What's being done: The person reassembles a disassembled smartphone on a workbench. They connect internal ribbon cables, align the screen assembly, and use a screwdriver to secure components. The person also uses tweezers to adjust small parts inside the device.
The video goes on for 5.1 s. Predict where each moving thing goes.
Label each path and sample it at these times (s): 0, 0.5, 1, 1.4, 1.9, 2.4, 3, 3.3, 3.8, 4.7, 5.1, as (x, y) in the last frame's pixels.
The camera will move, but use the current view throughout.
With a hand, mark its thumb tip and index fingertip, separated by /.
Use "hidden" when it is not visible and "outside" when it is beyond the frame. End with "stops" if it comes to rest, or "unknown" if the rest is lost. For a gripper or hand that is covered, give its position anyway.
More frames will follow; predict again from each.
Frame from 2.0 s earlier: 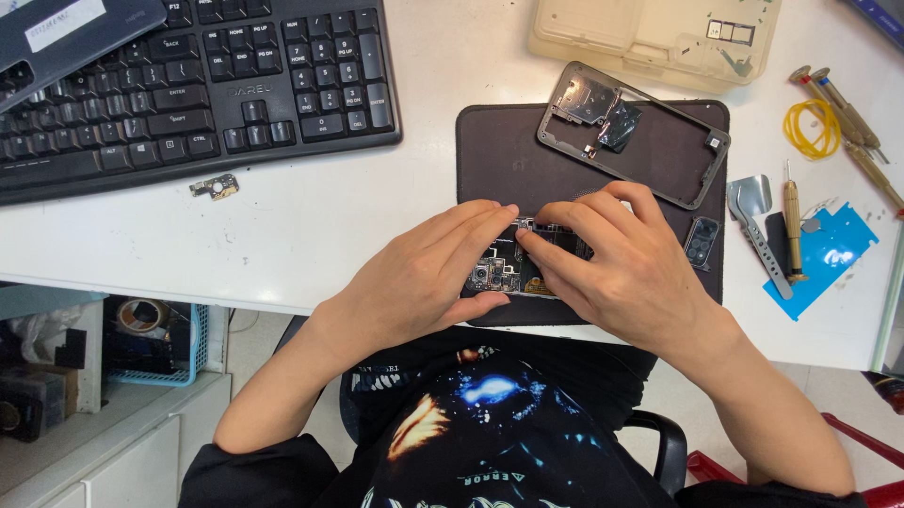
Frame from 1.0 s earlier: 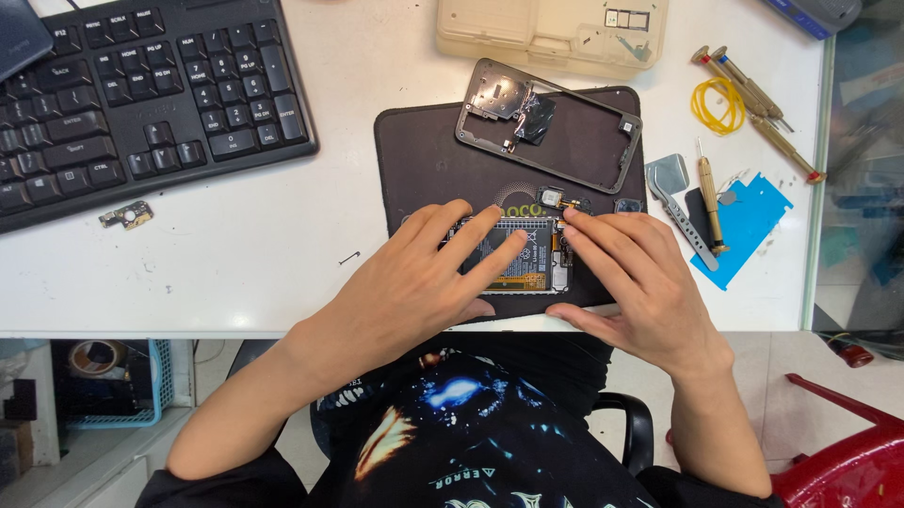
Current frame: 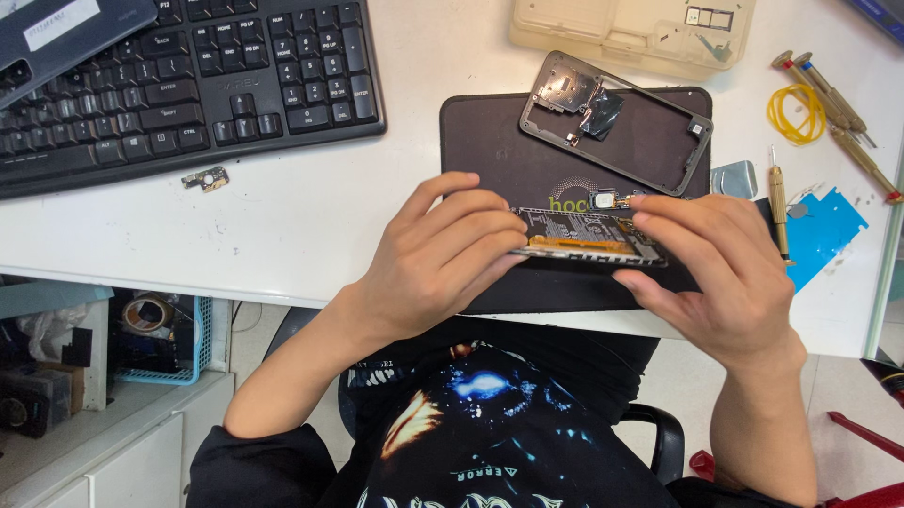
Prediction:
opened smartphone with exposed battery: (565, 237) (539, 223) (533, 219) stops
left hand: (522, 257)/(520, 237) (523, 232)/(515, 215) stops
right hand: (608, 267)/(641, 217) (558, 228)/(565, 224) (555, 232)/(559, 218) (559, 234)/(563, 216) (562, 231)/(565, 220) (556, 230)/(563, 220) (568, 214)/(554, 205) stops

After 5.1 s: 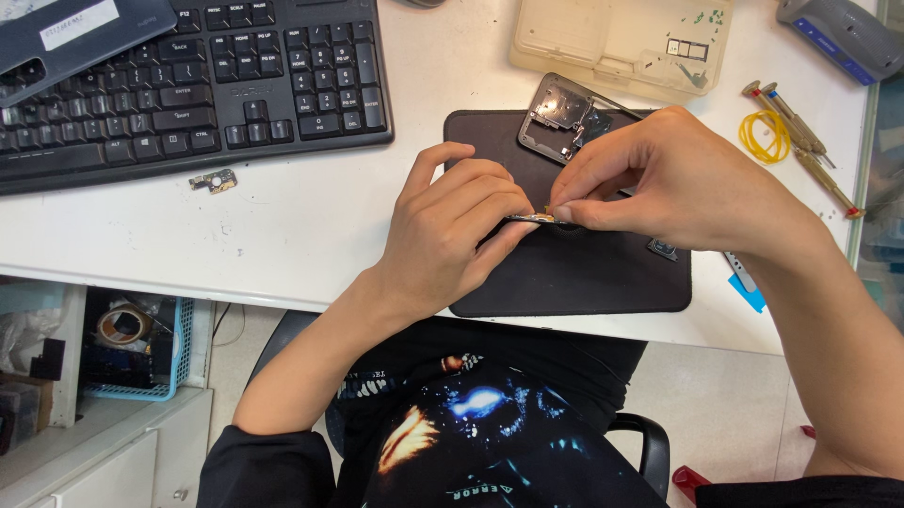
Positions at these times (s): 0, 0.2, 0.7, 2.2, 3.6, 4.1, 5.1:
opened smartphone with exposed battery: (541, 219) (540, 218) (542, 220) (542, 220) (576, 212) (566, 231) (550, 257)
left hand: (535, 227)/(524, 217) (535, 228)/(524, 215) (534, 228)/(524, 215) (535, 228)/(525, 218) (531, 202)/(529, 198) (511, 232)/(491, 178) (494, 304)/(501, 205)
right hand: (575, 214)/(560, 207) (572, 216)/(560, 206) (572, 216)/(558, 209) (568, 220)/(559, 211) (641, 222)/(634, 200) (639, 249)/(631, 221) (610, 306)/(624, 236)

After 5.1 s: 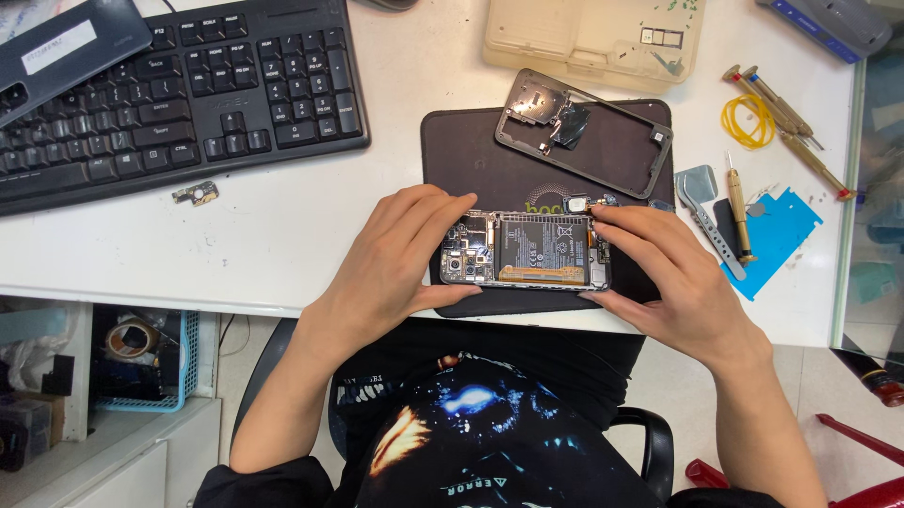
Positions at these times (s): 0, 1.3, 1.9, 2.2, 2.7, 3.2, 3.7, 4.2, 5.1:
opened smartphone with exposed battery: (524, 250) (543, 205) (545, 203) (529, 255) (524, 233) (513, 226) (461, 221) (488, 222) (481, 213)
small black loudspeaker module: (588, 203) (588, 203) (588, 203) (588, 203) (588, 203) (588, 203) (588, 203) (565, 210) (474, 277)
left hand: (471, 299)/(470, 200) (498, 194)/(474, 139) (494, 211)/(471, 152) (501, 269)/(465, 188) (547, 266)/(461, 169) (521, 252)/(513, 194) (459, 249)/(469, 216) (490, 261)/(443, 190) (447, 277)/(447, 255)
right hand: (590, 296)/(597, 225) (622, 248)/(606, 206) (620, 253)/(597, 230) (589, 314)/(583, 268) (593, 299)/(573, 273) (546, 304)/(558, 263) (499, 304)/(531, 237) (588, 227)/(580, 206) (510, 297)/(505, 271)

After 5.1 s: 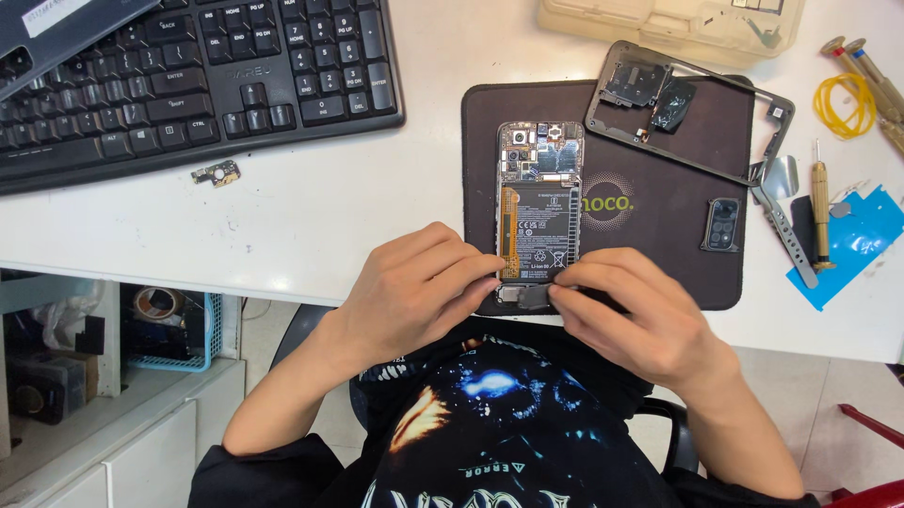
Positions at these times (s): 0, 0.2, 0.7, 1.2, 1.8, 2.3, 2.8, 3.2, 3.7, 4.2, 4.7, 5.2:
small black loudspeaker module: (530, 296) (518, 294) (513, 292) (513, 293) (513, 290) (520, 290) (532, 291) (534, 293) (553, 294) (571, 297) stops
gold precision screwdriver: (821, 209) (821, 209) (821, 209) (821, 209) (821, 209) (821, 209) (821, 209) (821, 209) (821, 209) (844, 213) outside outside
left hand: (494, 285)/(496, 263) (490, 292)/(495, 271) (493, 330)/(490, 306) (491, 320)/(489, 305) (494, 319)/(483, 291) (480, 318)/(499, 296) (488, 321)/(499, 298) (492, 327)/(509, 297) (495, 319)/(522, 296) (507, 323)/(532, 297) (528, 333)/(538, 304) (512, 324)/(538, 301)
right hand: (561, 311)/(561, 286) (550, 311)/(547, 288) (538, 321)/(535, 295) (539, 321)/(536, 294) (546, 323)/(536, 292) (548, 313)/(546, 290) (559, 319)/(556, 294) (555, 314)/(551, 289) (768, 255)/(784, 233) (845, 226)/(864, 227) outside outside

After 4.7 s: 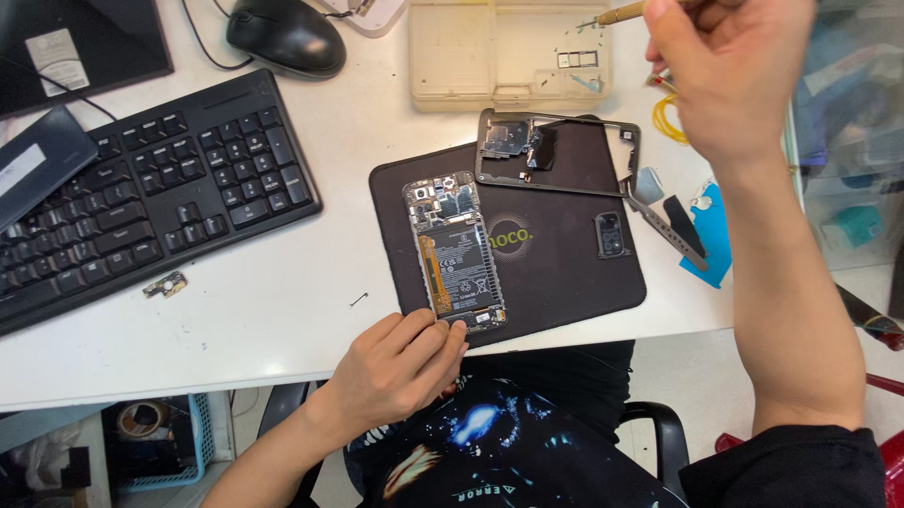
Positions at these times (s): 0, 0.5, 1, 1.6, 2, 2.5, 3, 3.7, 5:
gold precision screwdriver: (630, 11) (631, 25) (627, 30) (530, 276) (515, 279) (513, 278) (513, 285) (515, 283) (515, 300)
left hand: (459, 353)/(459, 325) (447, 349)/(459, 322) (450, 354)/(458, 319) (445, 339)/(451, 316) (447, 336)/(452, 317) (450, 334)/(453, 318) (451, 336)/(451, 316) (448, 337)/(452, 316) (462, 337)/(451, 312)
right hand: (654, 7)/(666, 5) (637, 24)/(642, 5) (642, 29)/(642, 13) (533, 272)/(551, 212) (513, 276)/(525, 225) (512, 277)/(523, 224) (511, 284)/(523, 231) (514, 282)/(527, 231) (516, 300)/(529, 250)

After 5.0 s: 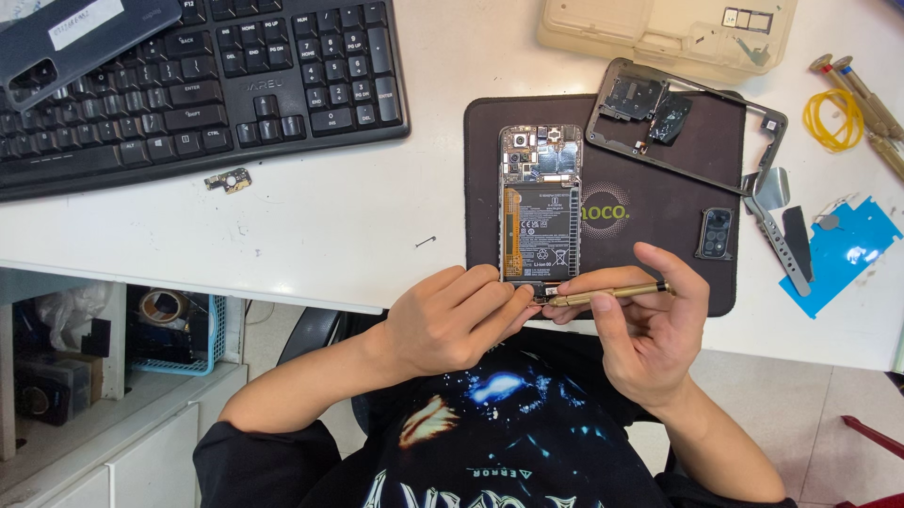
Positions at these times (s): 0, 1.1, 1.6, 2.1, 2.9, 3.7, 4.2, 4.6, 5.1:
gold precision screwdriver: (603, 294) (599, 296) (601, 304) (567, 296) (534, 300) (539, 292) (548, 296) (544, 292) hidden
left hand: (530, 316)/(526, 288) (529, 315)/(521, 291) (530, 317)/(518, 295) (525, 317)/(515, 302) (518, 319)/(514, 302) (515, 320)/(510, 309) (516, 317)/(506, 303) (515, 321)/(512, 311) (512, 321)/(509, 311)
right hand: (602, 293)/(640, 244) (595, 299)/(631, 251) (585, 306)/(610, 275) (553, 307)/(585, 276) (539, 335)/(532, 316) (565, 329)/(507, 268) (563, 336)/(524, 292) (576, 331)/(528, 296) (564, 334)/(542, 309)

